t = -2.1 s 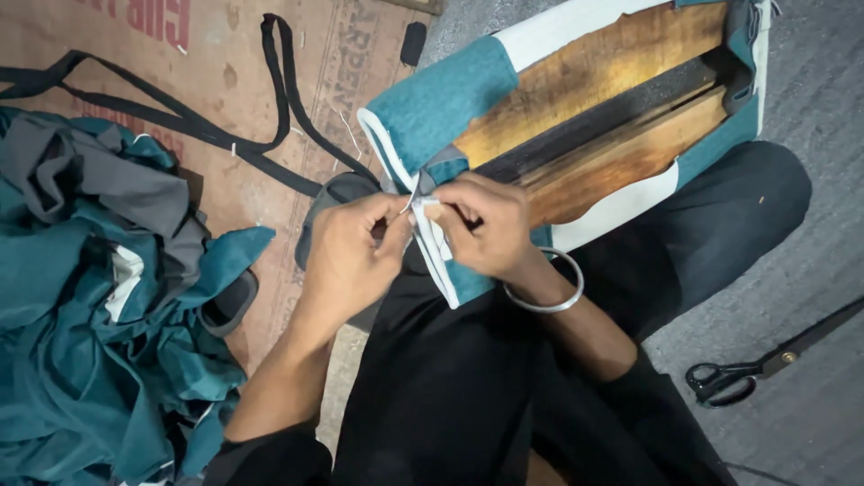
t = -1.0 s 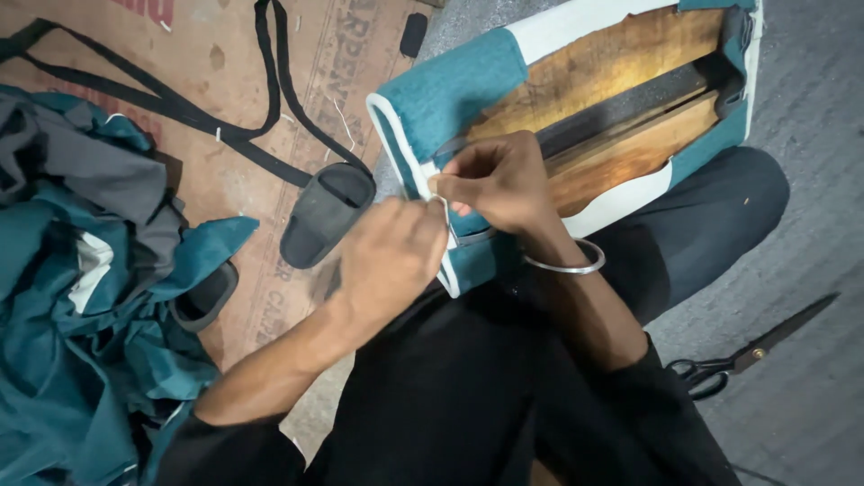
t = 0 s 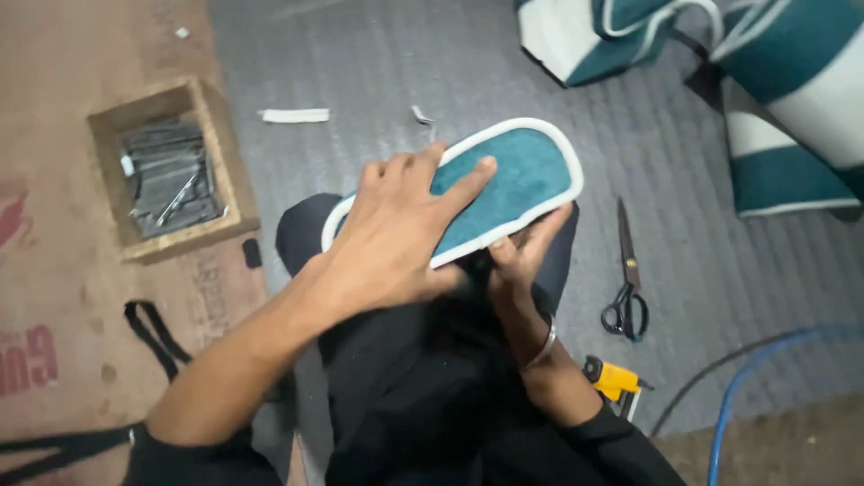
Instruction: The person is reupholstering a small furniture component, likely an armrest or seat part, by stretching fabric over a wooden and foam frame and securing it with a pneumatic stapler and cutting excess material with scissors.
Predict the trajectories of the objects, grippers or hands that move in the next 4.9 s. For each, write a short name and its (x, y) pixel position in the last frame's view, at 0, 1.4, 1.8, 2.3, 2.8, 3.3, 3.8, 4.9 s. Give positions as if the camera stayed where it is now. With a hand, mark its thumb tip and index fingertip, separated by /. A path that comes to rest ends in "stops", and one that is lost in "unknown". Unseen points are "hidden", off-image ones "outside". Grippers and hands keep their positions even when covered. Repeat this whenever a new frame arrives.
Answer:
teal and white upholstered wooden armrest: (459, 200) (468, 177) (462, 180) (461, 186) (461, 186) (460, 183) (460, 175) (425, 210)
yellow pneumatic staple gun: (614, 382) (619, 404) (648, 371) (562, 278) (562, 285) (533, 282) (535, 276) (529, 281)
left hand: (444, 276)/(493, 165) (462, 190)/(476, 118) (461, 184)/(472, 110) (465, 198)/(476, 123) (463, 199)/(478, 124) (457, 192)/(479, 120) (453, 182)/(445, 106) (404, 193)/(393, 165)
right hand: (495, 237)/(559, 179) (578, 416)/(611, 423) (594, 387)/(594, 371) (509, 291)/(512, 272) (502, 288)/(503, 267) (481, 287)/(487, 272) (474, 285)/(478, 282) (469, 287)/(468, 281)

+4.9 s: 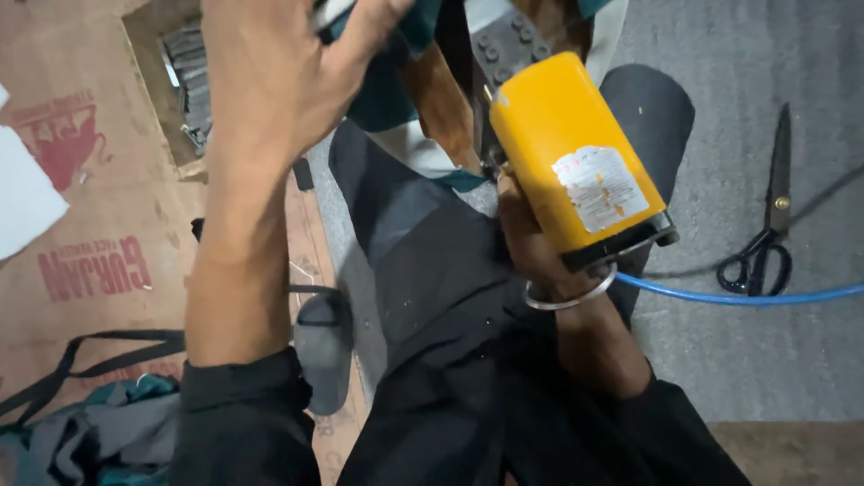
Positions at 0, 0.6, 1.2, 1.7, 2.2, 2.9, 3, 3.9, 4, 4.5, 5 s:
teal and white upholstered wooden armrest: (425, 61) (476, 53) (532, 43) (457, 110) (546, 159) (566, 153) (570, 149) (545, 126) (548, 126) (532, 129) (549, 170)
yellow pneumatic staple gun: (574, 155) (532, 139) (753, 240) (674, 305) (767, 361) stops
right hand: (506, 181)/(505, 172) (478, 176)/(477, 165) (717, 266)/(779, 241) (658, 290)/(706, 289) (670, 39)/outside outside outside outside outside outside (820, 46)/(690, 14)

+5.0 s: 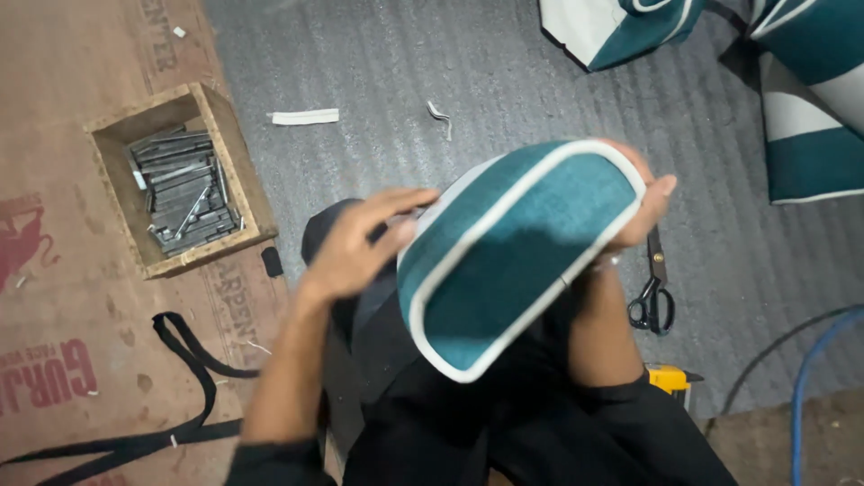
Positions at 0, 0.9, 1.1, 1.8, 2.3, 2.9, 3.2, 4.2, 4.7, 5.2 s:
teal and white upholstered wooden armrest: (510, 250) (535, 232) (503, 164) (464, 152) (466, 166) (453, 153) (431, 58) (407, 109) (402, 115) (405, 124)
flat white fabric strip: (305, 117) (305, 117) (305, 117) (295, 110) (309, 63) outside hidden hidden hidden hidden
small twisted white fabric scrap: (440, 116) (440, 116) (440, 116) (440, 116) (440, 116) outside hidden hidden hidden hidden
left hand: (423, 235)/(431, 216) (397, 170)/(405, 175) (347, 162)/(356, 156) (304, 134)/(290, 103) (322, 89)/(315, 75) outside (645, 18)/outside (302, 104)/(288, 87) (268, 120)/(290, 128) (330, 58)/(329, 68)
right hand: (679, 182)/(598, 151) (673, 269)/(664, 231) (667, 164)/(655, 144) (544, 48)/(563, 39) (391, 134)/(414, 95) (413, 132)/(425, 102) (505, 20)/outside (496, 96)/(502, 84) (500, 108)/(505, 110) (475, 89)/(481, 71)

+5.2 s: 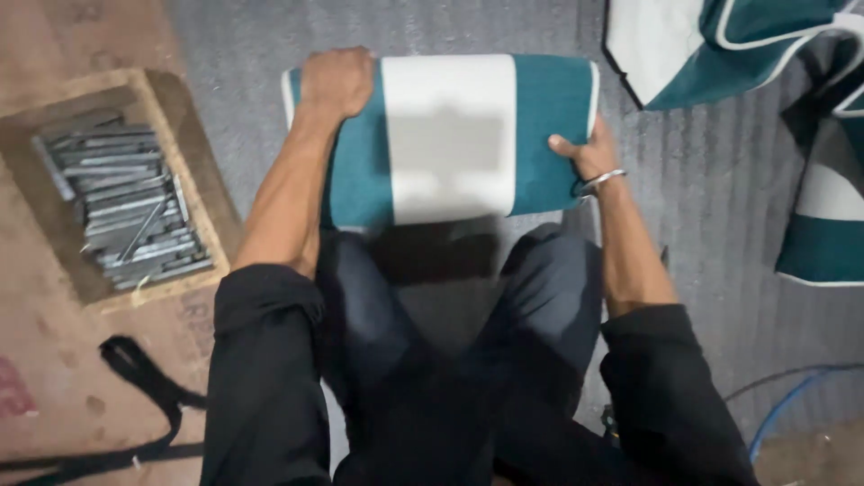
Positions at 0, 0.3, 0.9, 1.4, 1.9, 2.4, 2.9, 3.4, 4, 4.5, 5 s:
teal and white upholstered wooden armrest: (445, 139) (411, 157) (437, 106) (452, 154) (409, 131) (419, 174) (423, 204) (400, 173) (372, 119) (466, 165) (457, 168)
yellow pneumatic staple gun: (637, 445) (637, 445) (637, 445) (637, 445) (637, 445) (637, 445) (637, 445) (637, 445) (637, 445) (588, 364) (642, 277)
left hand: (363, 58)/(358, 65) (464, 84)/(462, 85) (460, 134)/(453, 89) (288, 65)/(291, 88) (346, 57)/(397, 55) (441, 106)/(423, 59) (379, 123)/(390, 140) (459, 87)/(453, 26) (351, 119)/(370, 105) (456, 173)/(482, 155) (452, 238)/(496, 171)
right hand: (550, 141)/(563, 111) (522, 146)/(546, 103) (541, 106)/(540, 101) (601, 209)/(593, 186) (418, 214)/(457, 153) (450, 107)/(441, 127) (449, 149)/(447, 164) (443, 150)/(428, 163) (397, 144)/(400, 147) (509, 359)/(499, 351) (507, 272)/(496, 264)

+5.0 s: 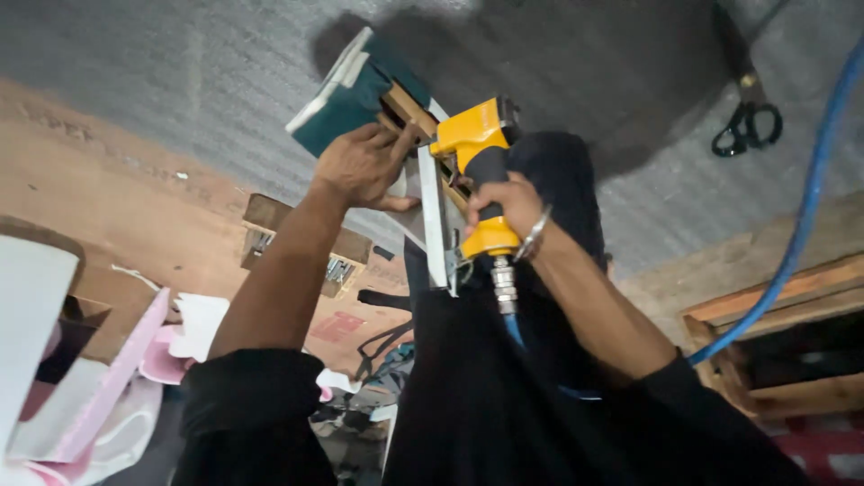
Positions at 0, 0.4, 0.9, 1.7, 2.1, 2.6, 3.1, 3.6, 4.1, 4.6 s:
teal and white upholstered wooden armrest: (385, 142) (397, 146) (428, 138) (469, 128) (455, 126) (419, 130) (404, 138) (407, 145) (443, 183) (379, 165)
yellow pneumatic staple gun: (475, 169) (459, 154) outside outside outside outside (567, 184) (600, 136) (659, 57) (659, 57)
left hand: (417, 204)/(407, 113) (431, 197)/(424, 104) unknown
right hand: (482, 196)/(473, 192) (485, 177)/(478, 177) (536, 76)/(542, 32) (537, 142)/(551, 148) (531, 121)/(544, 149) (550, 46)/(597, 1) (558, 195)/(550, 198) (564, 157)/(569, 152) (392, 115)/(410, 114) (471, 206)/(473, 193)

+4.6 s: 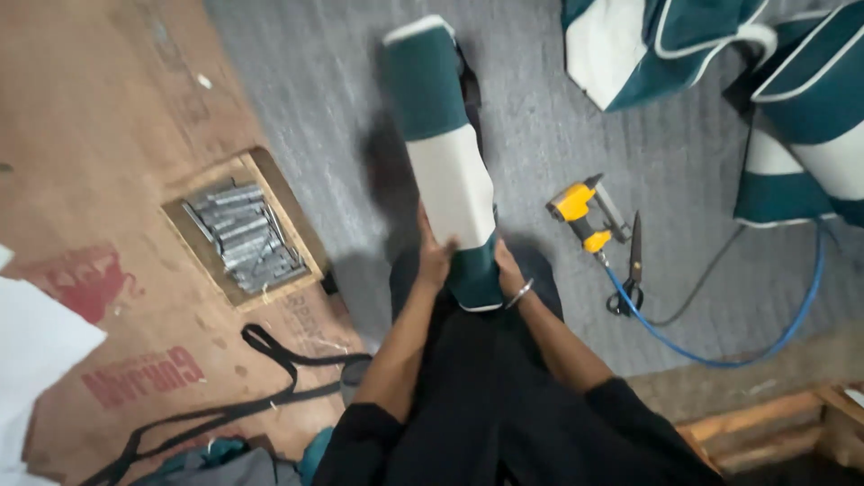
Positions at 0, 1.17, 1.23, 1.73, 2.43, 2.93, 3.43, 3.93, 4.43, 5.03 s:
teal and white upholstered wooden armrest: (443, 162) (436, 171) (433, 167) (429, 156) (450, 145) (454, 168) (477, 134) (454, 139) (434, 139) (458, 99)
yellow pneumatic staple gun: (583, 213) (583, 213) (583, 213) (583, 213) (495, 194) (518, 166) (585, 101) (585, 101) (585, 101) (572, 146)
left hand: (456, 235)/(425, 196) (440, 150)/(439, 120) (453, 150)/(447, 120) (468, 166)/(471, 154) (441, 188)/(459, 128) (443, 195)/(487, 124) (434, 92)/(413, 68) (429, 152)/(418, 135) (478, 200)/(493, 187) (472, 199)/(497, 156)
right hand: (505, 241)/(484, 229) (460, 161)/(465, 168) (455, 161)/(464, 167) (452, 134)/(449, 142) (518, 207)/(510, 207) (515, 172)/(518, 165) (507, 137)/(500, 154) (465, 173)/(472, 177) (452, 167)/(452, 169) (559, 149)/(565, 150)

